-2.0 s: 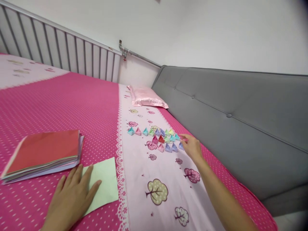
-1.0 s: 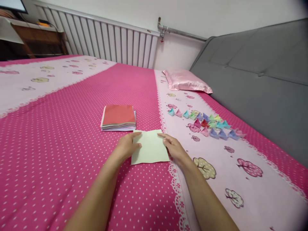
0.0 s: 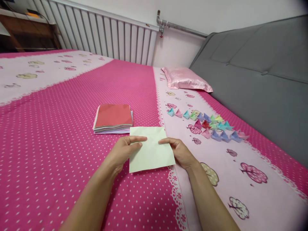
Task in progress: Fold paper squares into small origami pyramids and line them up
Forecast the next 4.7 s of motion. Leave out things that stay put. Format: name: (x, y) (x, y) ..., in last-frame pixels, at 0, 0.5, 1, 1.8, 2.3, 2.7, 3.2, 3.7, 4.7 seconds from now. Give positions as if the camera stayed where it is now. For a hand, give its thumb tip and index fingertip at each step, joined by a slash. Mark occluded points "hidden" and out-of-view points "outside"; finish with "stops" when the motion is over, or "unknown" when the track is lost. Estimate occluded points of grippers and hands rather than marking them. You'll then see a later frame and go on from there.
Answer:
light green paper square: (151, 149) (154, 149) (156, 135) (154, 134) (152, 133) (151, 131) (142, 134) (144, 136) (146, 135)
left hand: (146, 144)/(146, 138) (149, 142)/(150, 141) (141, 130)/(151, 135) (149, 139)/(149, 143) (147, 136)/(145, 135) (143, 135)/(135, 124) (144, 132)/(144, 125) (146, 134)/(148, 127) (146, 133)/(148, 128)
right hand: (162, 150)/(160, 142) (160, 151)/(157, 146) (164, 136)/(160, 140) (163, 137)/(159, 138) (159, 139)/(160, 133) (163, 137)/(165, 128) (154, 142)/(151, 140) (160, 140)/(158, 140) (165, 138)/(161, 142)

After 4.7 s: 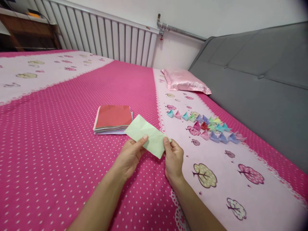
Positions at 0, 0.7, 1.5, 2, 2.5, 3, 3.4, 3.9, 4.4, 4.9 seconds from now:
light green paper square: (146, 136) (138, 139) (145, 134) (145, 134) (144, 131) (143, 130) (149, 135) (163, 129) (158, 164) (149, 143)
left hand: (147, 135)/(149, 129) (140, 137)/(141, 131) (150, 144)/(154, 135) (152, 143)/(155, 139) (147, 139)/(150, 134) (146, 136)/(149, 133) (154, 141)/(155, 139) (136, 128)/(146, 141) (152, 148)/(157, 153) (145, 141)/(149, 138)
right hand: (166, 139)/(161, 143) (156, 154)/(148, 143) (154, 146)/(151, 144) (158, 143)/(160, 142) (157, 142)/(160, 137) (157, 142)/(158, 137) (157, 143)/(156, 139) (163, 139)/(163, 138) (155, 158)/(158, 154) (157, 148)/(155, 136)

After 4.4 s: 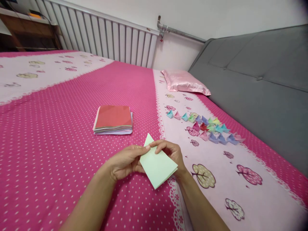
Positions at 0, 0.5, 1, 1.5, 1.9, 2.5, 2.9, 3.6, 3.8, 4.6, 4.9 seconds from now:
light green paper square: (157, 164) (148, 143) (148, 143) (146, 138) (150, 139) (150, 138) (151, 133) (156, 141) (156, 141) (154, 147) (154, 147)
left hand: (151, 148)/(155, 153) (144, 141)/(148, 139) (144, 141)/(149, 139) (147, 143)/(152, 142) (150, 144)/(156, 145) (154, 148)/(155, 149) (149, 141)/(149, 143) (151, 145)/(149, 152) (150, 142)/(149, 146) (147, 142)/(148, 148) (147, 142)/(147, 148)
right hand: (154, 158)/(156, 154) (156, 148)/(154, 136) (151, 151)/(148, 148) (151, 150)/(150, 146) (155, 144)/(160, 145) (157, 142)/(158, 139) (161, 139)/(161, 138) (158, 143)/(157, 145) (158, 143)/(157, 145) (160, 142)/(156, 141) (159, 142)/(155, 141)

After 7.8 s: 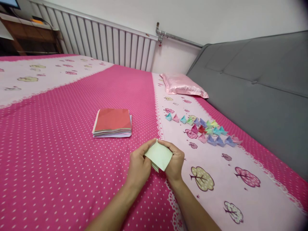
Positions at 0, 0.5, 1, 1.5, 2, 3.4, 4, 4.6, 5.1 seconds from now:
light green paper square: (158, 155) (153, 148) (152, 149) (157, 156) (158, 161) (154, 148) (149, 148) (151, 155) (150, 155)
left hand: (151, 156)/(156, 139) (148, 148)/(151, 137) (153, 146)/(152, 138) (151, 154)/(158, 153) (154, 158)/(163, 154) (152, 145)/(153, 142) (150, 149)/(150, 143) (154, 167)/(151, 150) (150, 168)/(152, 151)
right hand: (162, 149)/(159, 142) (161, 148)/(157, 141) (157, 146)/(158, 143) (160, 144)/(159, 140) (159, 145)/(158, 146) (160, 144)/(158, 139) (152, 150)/(152, 144) (155, 152)/(152, 140) unknown

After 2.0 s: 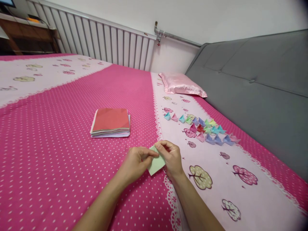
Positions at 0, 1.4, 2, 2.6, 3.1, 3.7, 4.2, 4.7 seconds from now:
light green paper square: (156, 160) (151, 147) (147, 148) (150, 154) (148, 154) (146, 154) (145, 154) (147, 150)
left hand: (152, 157)/(161, 153) (150, 144)/(150, 142) (148, 149)/(149, 143) (153, 166)/(150, 149) (148, 168)/(151, 151) (149, 169)/(145, 150) (144, 180)/(139, 147) (140, 164)/(139, 142)
right hand: (157, 145)/(156, 145) (158, 144)/(156, 139) (150, 150)/(150, 144) (153, 152)/(150, 140) unknown

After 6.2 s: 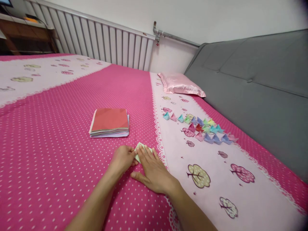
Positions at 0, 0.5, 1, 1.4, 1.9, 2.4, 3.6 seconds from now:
light green paper square: (143, 152) (142, 154) (145, 142) (148, 140) (146, 146) (141, 144) (144, 147)
left hand: (139, 151)/(137, 157) (138, 152)/(138, 157) (141, 142)/(140, 144) (143, 143)/(143, 143) (137, 135)/(151, 141) (135, 138)/(142, 134) (137, 140)/(146, 137)
right hand: (133, 174)/(137, 149) (137, 169)/(143, 147) (152, 144)/(154, 133) (153, 145)/(157, 134) (158, 147)/(151, 143) (150, 157)/(143, 142) (146, 157)/(142, 144)

